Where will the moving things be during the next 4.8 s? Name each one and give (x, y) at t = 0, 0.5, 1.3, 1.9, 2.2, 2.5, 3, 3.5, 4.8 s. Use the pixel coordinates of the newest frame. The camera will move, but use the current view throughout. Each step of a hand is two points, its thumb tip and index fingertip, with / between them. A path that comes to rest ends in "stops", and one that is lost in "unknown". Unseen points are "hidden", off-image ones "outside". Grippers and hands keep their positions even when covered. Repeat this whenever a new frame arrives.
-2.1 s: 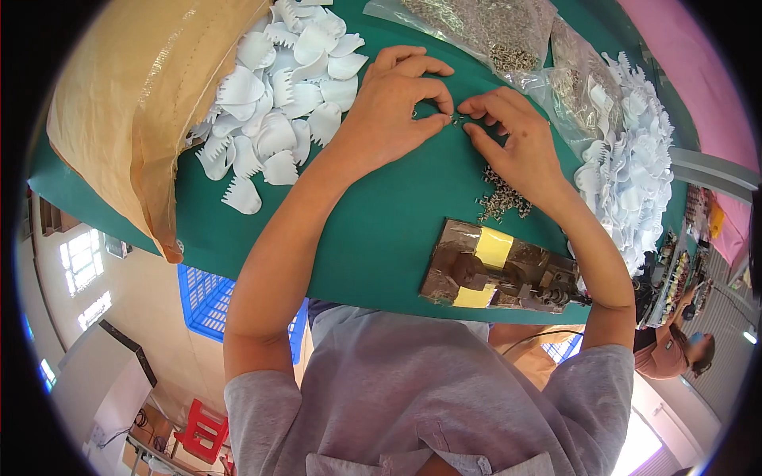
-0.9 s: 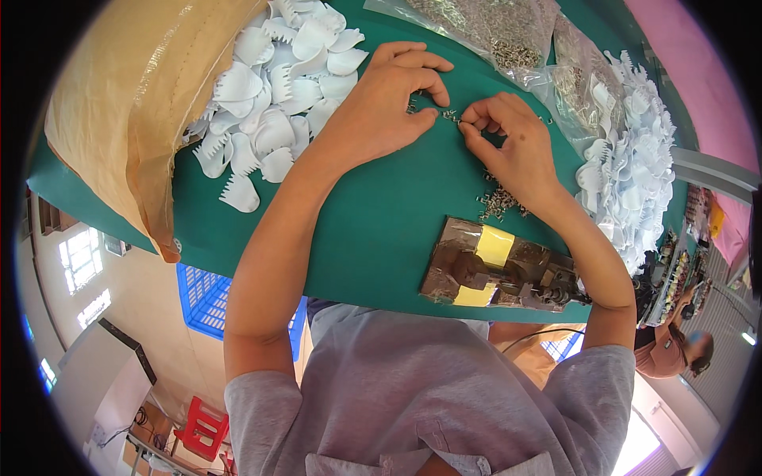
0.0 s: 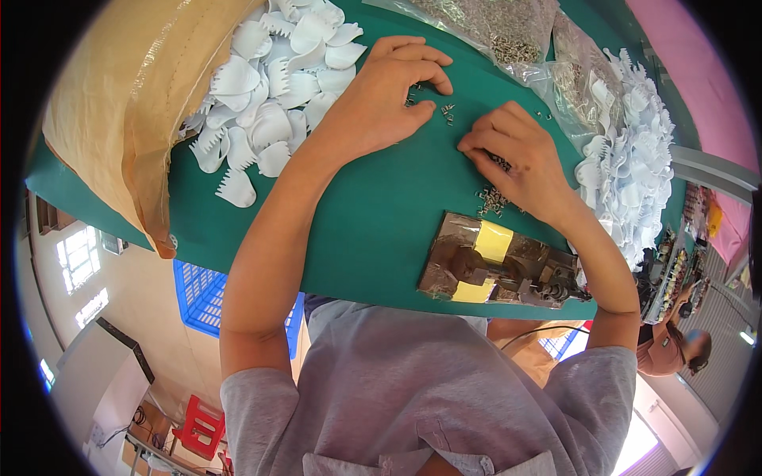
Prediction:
small metal spring: (450, 121) (450, 121) (449, 116) (476, 163) hidden hidden hidden hidden hidden
left hand: (422, 104)/(441, 91) (422, 104)/(441, 91) (420, 103)/(441, 91) (420, 103)/(441, 91) (419, 101)/(442, 89) (414, 93)/(443, 74) (392, 72)/(431, 17) stops
right hand: (476, 155)/(469, 146) (471, 145)/(475, 124) (455, 130)/(458, 111) (489, 162)/(488, 152) (465, 118)/(460, 97) (447, 133)/(445, 116) (435, 113)/(427, 83) (433, 111)/(430, 99) (432, 128)/(434, 117)

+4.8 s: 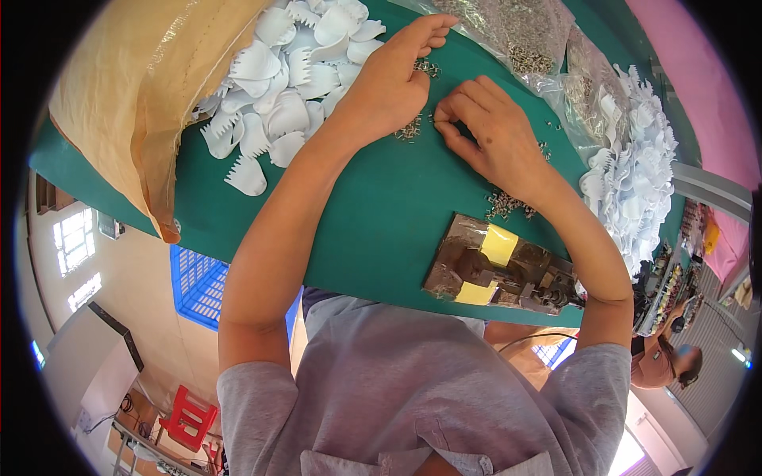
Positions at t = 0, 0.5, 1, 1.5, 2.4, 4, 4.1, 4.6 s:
small metal spring: hidden hidden hidden hidden (425, 87) (441, 94) (441, 94) (462, 122)
right hand: (446, 130)/(449, 120) (447, 136)/(451, 118) (480, 153)/(480, 139) (440, 90)/(443, 79) (436, 99)/(438, 83) (489, 125)/(487, 112) (480, 113)/(477, 97) (471, 134)/(474, 120)

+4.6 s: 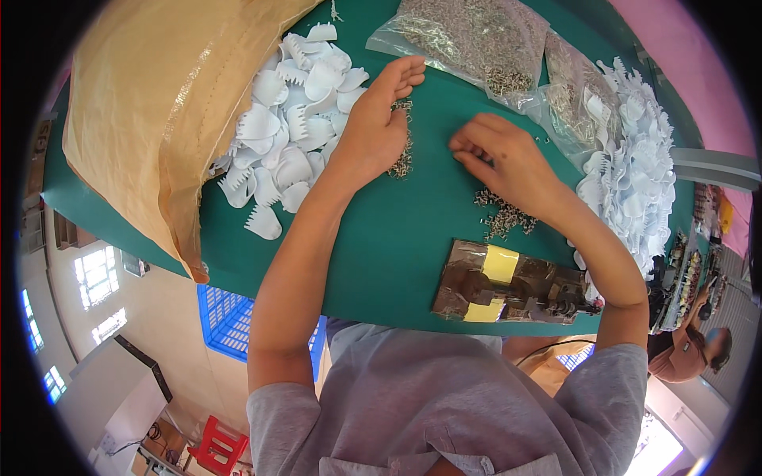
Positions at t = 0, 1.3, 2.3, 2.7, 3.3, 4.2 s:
small metal spring: hidden (444, 158) (453, 135) (460, 153) (460, 152) hidden
right hand: (462, 161)/(463, 148) (451, 167)/(446, 151) (459, 141)/(453, 133) (469, 158)/(464, 150) (468, 154)/(463, 145) (466, 150)/(457, 139)

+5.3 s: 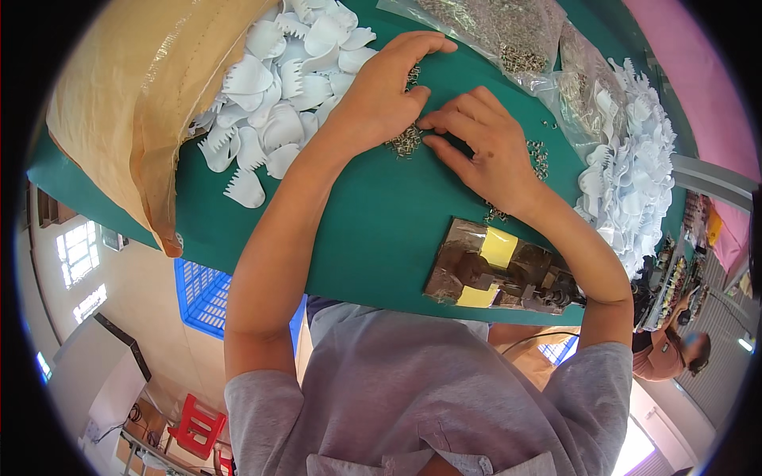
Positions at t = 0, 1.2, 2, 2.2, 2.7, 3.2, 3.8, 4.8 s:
right hand: (434, 144)/(429, 127) (450, 126)/(448, 111) (443, 124)/(440, 106) (439, 129)/(437, 114) (448, 156)/(442, 141) (438, 157)/(425, 140) (435, 168)/(428, 149) (462, 170)/(461, 158)

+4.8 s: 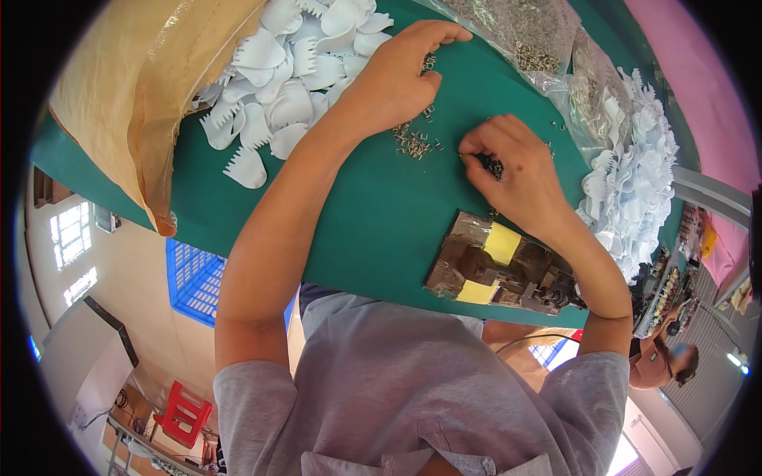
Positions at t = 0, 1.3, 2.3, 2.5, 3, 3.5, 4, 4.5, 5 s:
small metal spring: hidden hidden hidden (425, 147) (451, 161) (461, 166) hidden hidden hidden
right hand: (471, 163)/(471, 151) (434, 165)/(435, 148) (434, 151)/(427, 133) (441, 154)/(437, 141) (464, 166)/(463, 157) (473, 172)/(472, 163) (468, 198)/(464, 181) (438, 180)/(436, 166) (437, 198)/(432, 184)

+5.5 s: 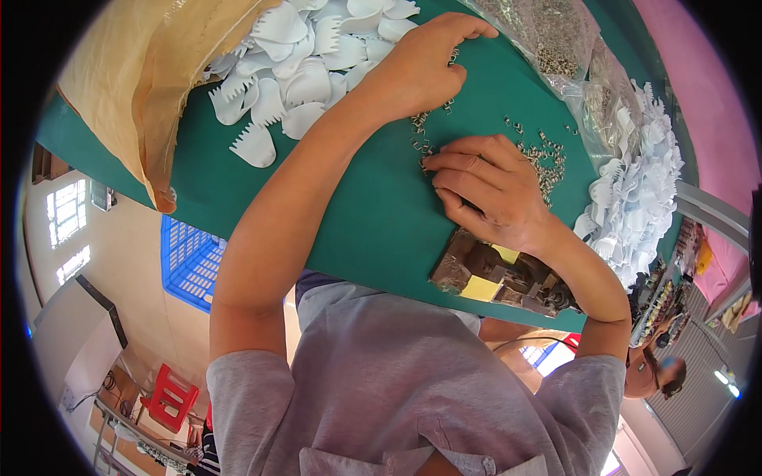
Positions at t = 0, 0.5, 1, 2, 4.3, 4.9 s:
small metal spring: hidden hidden hidden (418, 143) (418, 143) (450, 167)
right hand: (447, 190)/(440, 178) (483, 197)/(479, 187) (445, 201)/(437, 186) (473, 190)/(466, 173) (432, 154)/(425, 135) (461, 176)/(461, 165)

